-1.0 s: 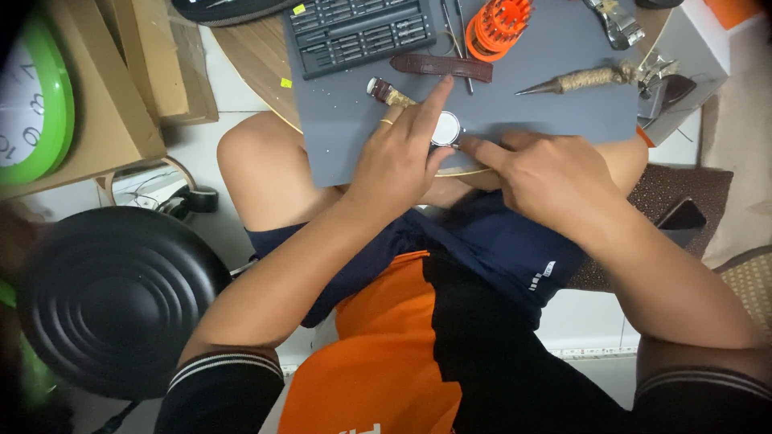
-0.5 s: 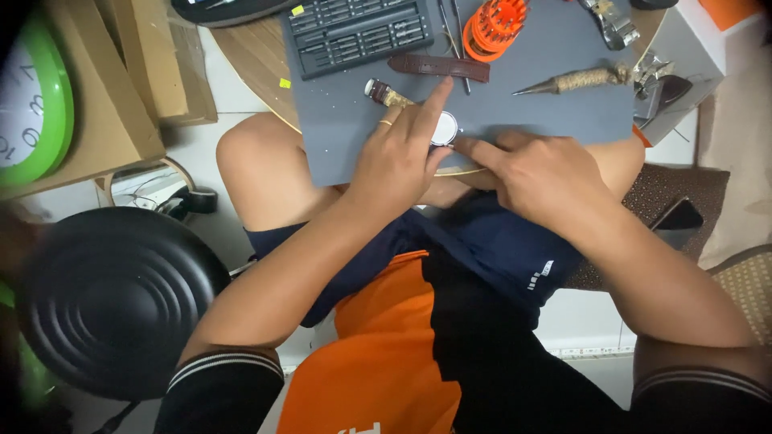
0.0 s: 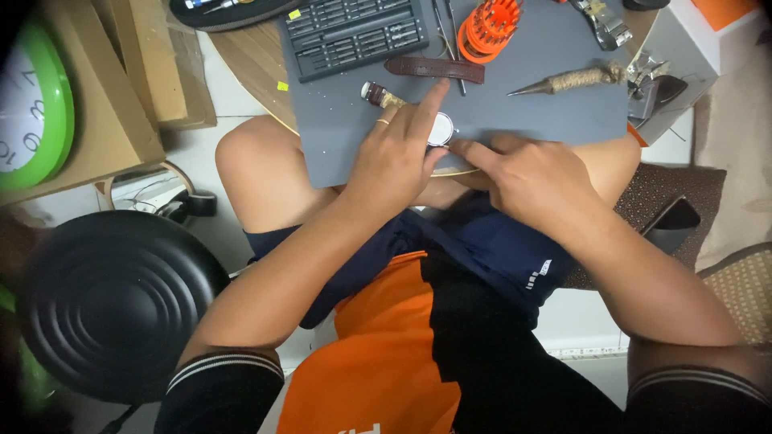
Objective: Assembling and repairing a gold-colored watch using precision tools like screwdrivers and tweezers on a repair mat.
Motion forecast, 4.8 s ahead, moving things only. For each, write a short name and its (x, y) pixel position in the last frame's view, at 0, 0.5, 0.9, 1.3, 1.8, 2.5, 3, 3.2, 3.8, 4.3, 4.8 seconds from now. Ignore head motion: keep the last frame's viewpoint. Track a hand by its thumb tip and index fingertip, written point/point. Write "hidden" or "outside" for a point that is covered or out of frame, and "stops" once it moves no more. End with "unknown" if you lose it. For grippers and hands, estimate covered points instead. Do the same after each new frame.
slim dark precision screwdriver: hidden hidden hidden hidden hidden hidden (570, 174) (567, 180) (552, 184) stops
left hand: (439, 155)/(441, 82) (442, 149)/(445, 84) (443, 147)/(449, 83) (445, 154)/(440, 81) (450, 155)/(442, 79) stops
right hand: (494, 173)/(464, 140) (493, 169)/(456, 147) (490, 170)/(455, 147) (512, 164)/(482, 127) (508, 167)/(480, 131) (480, 169)/(474, 137) (468, 143)/(466, 141) (472, 146)/(455, 139) (458, 146)/(459, 151) (459, 147)/(466, 158) (460, 145)/(465, 159)

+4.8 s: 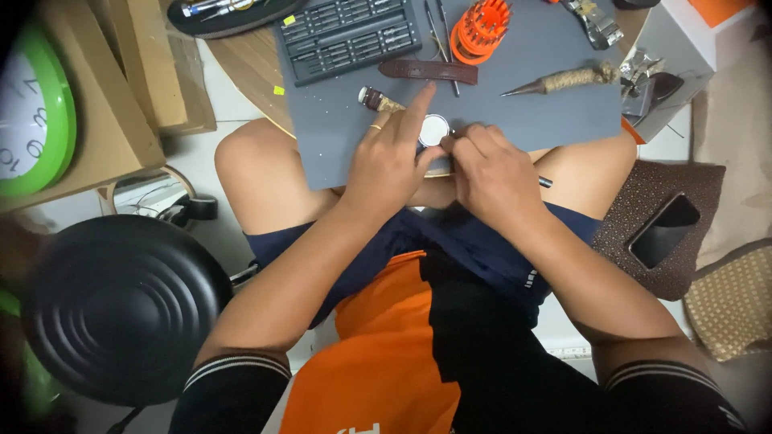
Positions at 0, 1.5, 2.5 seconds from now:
slim dark precision screwdriver: (544, 182) (562, 156) (567, 132)
left hand: (444, 150)/(432, 86) (449, 154)/(435, 86) (433, 164)/(439, 93)
right hand: (452, 146)/(457, 160) (464, 136)/(466, 138) (458, 129)/(469, 135)

